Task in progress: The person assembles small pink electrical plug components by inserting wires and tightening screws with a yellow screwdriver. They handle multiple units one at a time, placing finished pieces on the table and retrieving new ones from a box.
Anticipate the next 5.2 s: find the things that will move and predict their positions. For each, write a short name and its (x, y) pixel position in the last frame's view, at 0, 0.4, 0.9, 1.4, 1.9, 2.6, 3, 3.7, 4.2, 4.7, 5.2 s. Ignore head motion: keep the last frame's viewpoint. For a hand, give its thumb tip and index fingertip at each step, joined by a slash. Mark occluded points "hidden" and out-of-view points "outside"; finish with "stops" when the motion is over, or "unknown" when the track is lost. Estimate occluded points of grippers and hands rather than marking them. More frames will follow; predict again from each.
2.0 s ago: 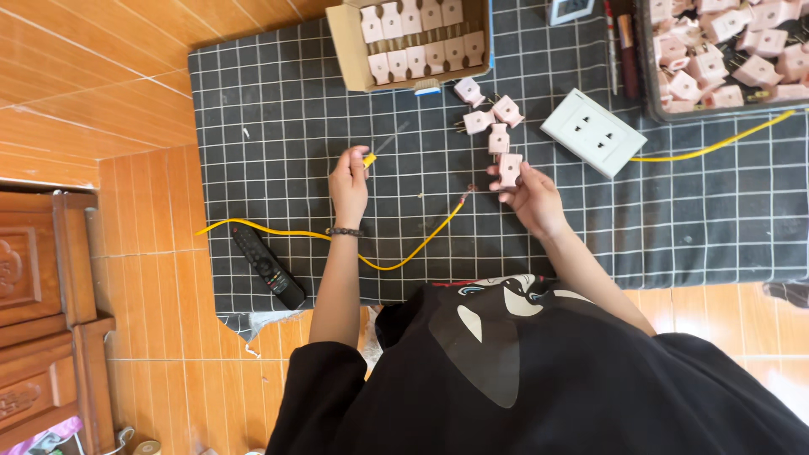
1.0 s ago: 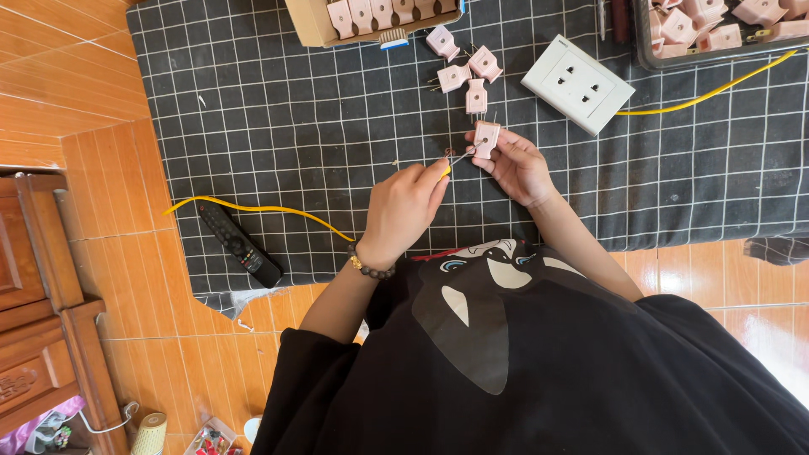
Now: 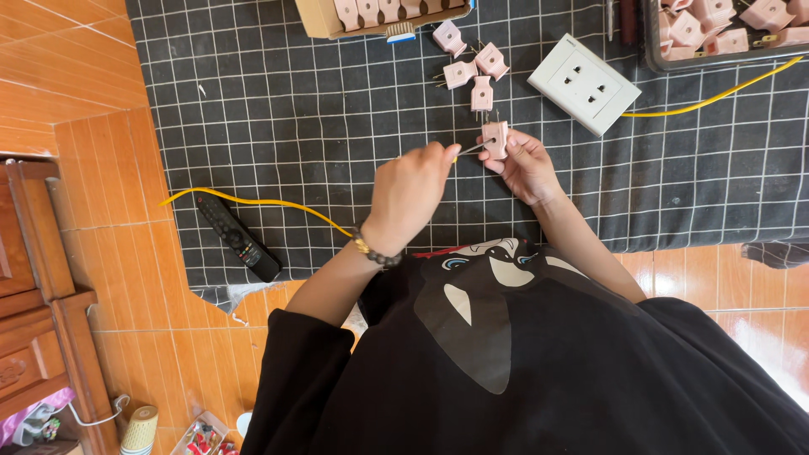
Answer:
yellow screwdriver: (455, 158) (448, 154) (442, 157) (440, 151) (441, 152) (439, 155) (440, 155) (432, 153) (421, 166) (391, 144) (380, 146)
pink plug body: (496, 140) (494, 142) (492, 141) (497, 137) (498, 138) (497, 138) (497, 138) (488, 142) (493, 138) (537, 121) (517, 128)
left hand: (459, 155)/(434, 171) (443, 145)/(430, 161) (433, 149)/(430, 149) (433, 163)/(439, 131) (427, 165)/(438, 130) (431, 149)/(432, 140) (425, 143)/(429, 146) (425, 153)/(428, 140) (410, 154)/(410, 162) (381, 149)/(383, 141) (379, 158)/(374, 143)
right hand: (508, 137)/(489, 127) (503, 142)/(489, 123) (499, 144)/(489, 122) (504, 138)/(494, 117) (508, 138)/(495, 117) (506, 139)/(494, 119) (505, 138)/(494, 120) (493, 144)/(487, 121) (485, 150)/(502, 116) (536, 124)/(540, 111) (514, 128)/(518, 115)

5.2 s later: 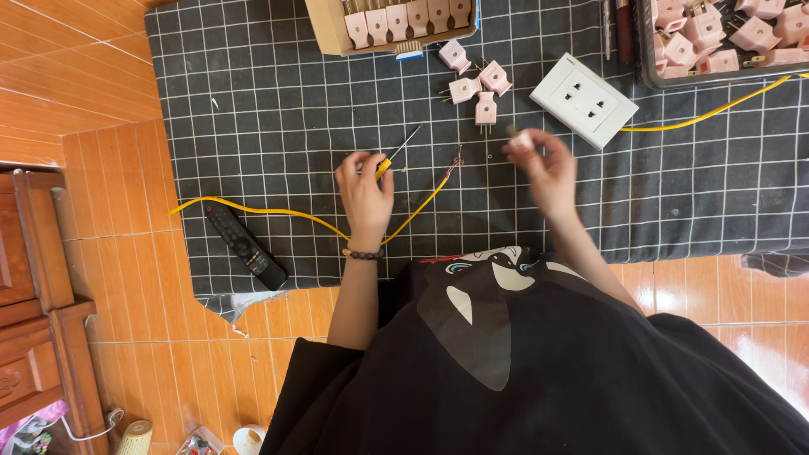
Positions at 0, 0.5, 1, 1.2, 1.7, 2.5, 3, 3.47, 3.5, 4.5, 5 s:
yellow screwdriver: (388, 161) (390, 162) (390, 162) (390, 162) (390, 162) (390, 162) (393, 171) (454, 191) (455, 190) (462, 187) (462, 187)
pink plug body: (521, 144) (558, 144) (525, 152) (524, 153) (516, 164) (513, 157) (510, 166) (505, 167) (504, 167) stops
pink plug cover: hidden hidden hidden hidden (514, 162) (477, 197) stops
left hand: (387, 172)/(382, 158) (446, 167)/(446, 160) (475, 154)/(478, 149) (486, 157)/(491, 152) (513, 176)/(521, 141) (473, 215)/(473, 182) (387, 184)/(388, 165) (449, 202)/(445, 187) (451, 201)/(448, 186) (452, 197)/(459, 190) (454, 198)/(465, 190)
right hand: (518, 144)/(522, 132) (574, 142)/(553, 130) (539, 150)/(518, 130) (538, 150)/(518, 129) (527, 158)/(508, 146) (526, 154)/(503, 137) (506, 166)/(498, 148) (498, 167)/(493, 154) (498, 167)/(493, 154) (495, 171)/(490, 157) (493, 173)/(490, 158)

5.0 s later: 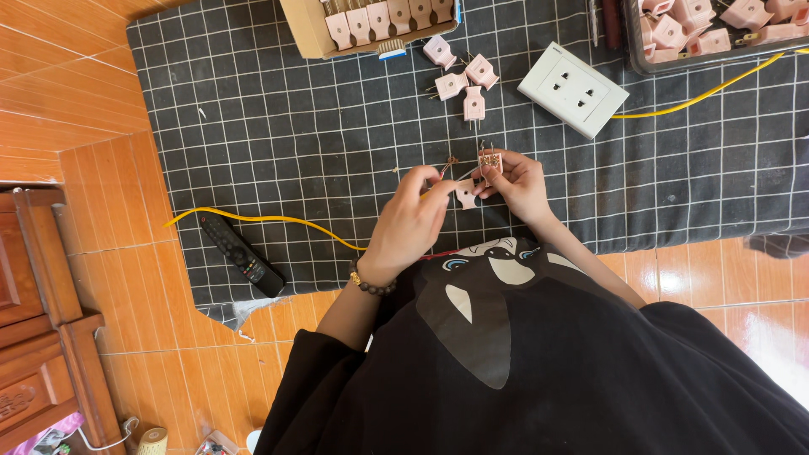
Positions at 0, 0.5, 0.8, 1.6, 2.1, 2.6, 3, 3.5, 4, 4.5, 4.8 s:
yellow screwdriver: (450, 186) (456, 185) (450, 186) (452, 189) (455, 192) (455, 180) (460, 180) (469, 174) hidden hidden hidden
left hand: (443, 196)/(453, 189) (444, 197)/(454, 200) (436, 197)/(446, 203) (437, 204)/(448, 209) (442, 201)/(452, 205) (438, 194)/(446, 193) (462, 183)/(446, 177) (472, 168)/(447, 185) (472, 166)/(447, 176) (468, 180)/(472, 165) (467, 163)/(447, 169)

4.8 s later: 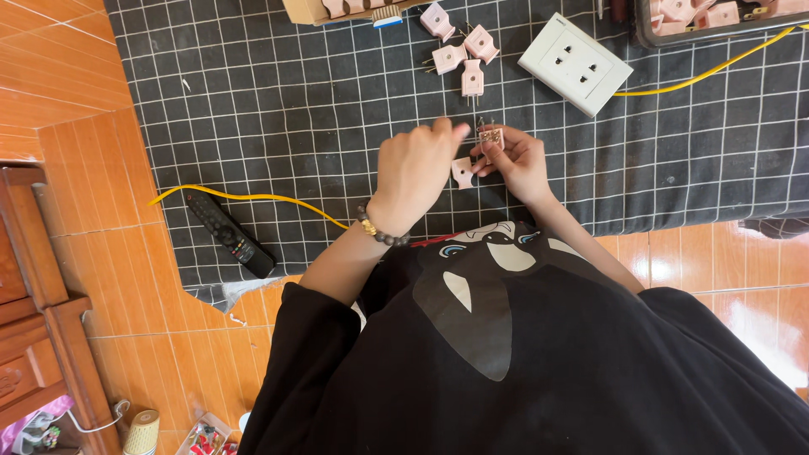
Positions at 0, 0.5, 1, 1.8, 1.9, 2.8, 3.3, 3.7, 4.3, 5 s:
yellow screwdriver: hidden (461, 143) (452, 145) (457, 150) (449, 147) (454, 146) (460, 147) (457, 140) (430, 134) (400, 126)
left hand: (464, 137)/(443, 143) (463, 137)/(434, 148) (452, 155)/(446, 144) (450, 156)/(457, 144) (452, 161)/(462, 150) (464, 164)/(479, 141) (472, 164)/(484, 144) (468, 152)/(479, 131) (470, 139)/(449, 140) (387, 127)/(386, 126)
right hand: (485, 142)/(481, 129) (486, 141)/(482, 127) (484, 141)/(480, 126) (485, 141)/(478, 128) (484, 142)/(479, 128) (491, 138)/(484, 123) (489, 139)/(483, 125) (488, 138)/(484, 124) (484, 141)/(481, 126) (489, 138)/(496, 108)

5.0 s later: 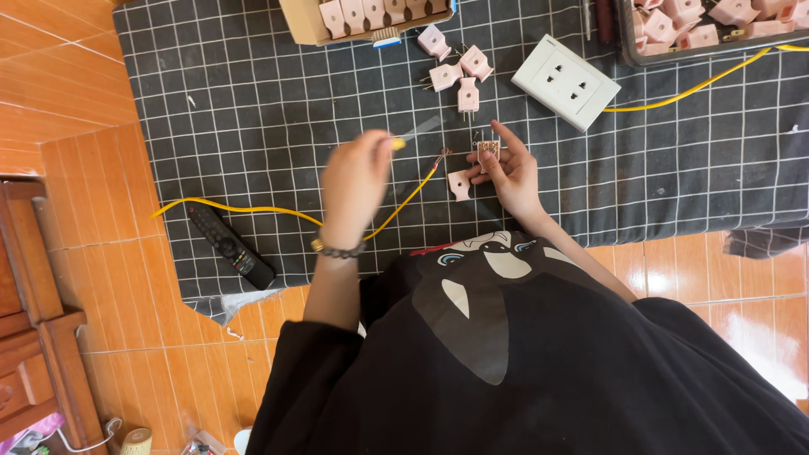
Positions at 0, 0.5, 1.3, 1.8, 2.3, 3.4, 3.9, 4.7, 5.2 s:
yellow screwdriver: (401, 142) (367, 153) (365, 164) stops
yellow cable with stripped end: (312, 220) (312, 220) (313, 204) (313, 203) (315, 201) (322, 204) (327, 204) stops
left hand: (388, 142)/(387, 142) (368, 163)/(363, 148) (448, 169)/(450, 156) (460, 173)/(467, 165) (471, 174)/(473, 167) (446, 153)/(456, 152) (468, 169)/(463, 157) (481, 175)/(471, 162) (482, 179)/(472, 163)
right hand: (486, 153)/(492, 124) (506, 144)/(500, 131) (511, 138)/(509, 133) (489, 155)/(485, 148) (480, 166)/(484, 162) (483, 170)/(492, 164) (497, 157)/(498, 150) (510, 159)/(498, 150) (500, 165)/(493, 153)

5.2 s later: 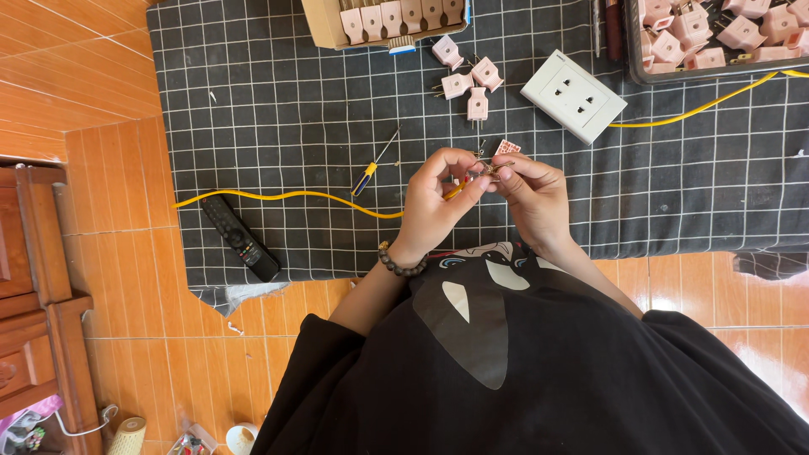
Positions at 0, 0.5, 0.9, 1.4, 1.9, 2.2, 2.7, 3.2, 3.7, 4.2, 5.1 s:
yellow screwdriver: (374, 164) (374, 164) (374, 164) (374, 164) (374, 164) (374, 164) (374, 164) (374, 164) (375, 166) (392, 168) (404, 185)
yellow cable with stripped end: (335, 197) (338, 199) (337, 198) (336, 197) (334, 197) (332, 199) (330, 199) (328, 193) (354, 207) (307, 190) (300, 186)
brass plug pin: (497, 171) (498, 171) (496, 176) (490, 181) (490, 178) (485, 186) (483, 184) (491, 161) (492, 159) (488, 166) (488, 170)
left hand: (483, 181)/(475, 166) (481, 173)/(475, 169) (476, 173)/(469, 170) (478, 182)/(469, 182) (480, 178)/(460, 187) (476, 180)/(454, 187) (476, 176)/(451, 177) (470, 178)/(458, 150) (361, 185)/(359, 160) (387, 178)/(392, 156) (391, 190)/(401, 177)
right hand: (503, 170)/(497, 159) (504, 172)/(499, 160) (494, 181)/(497, 168) (485, 183)/(489, 175) (487, 181)/(492, 173) (481, 188)/(485, 183) (485, 184)/(489, 183) (493, 158)/(495, 157) (489, 158)/(492, 151) (485, 168)/(487, 158) (485, 172)/(485, 162)

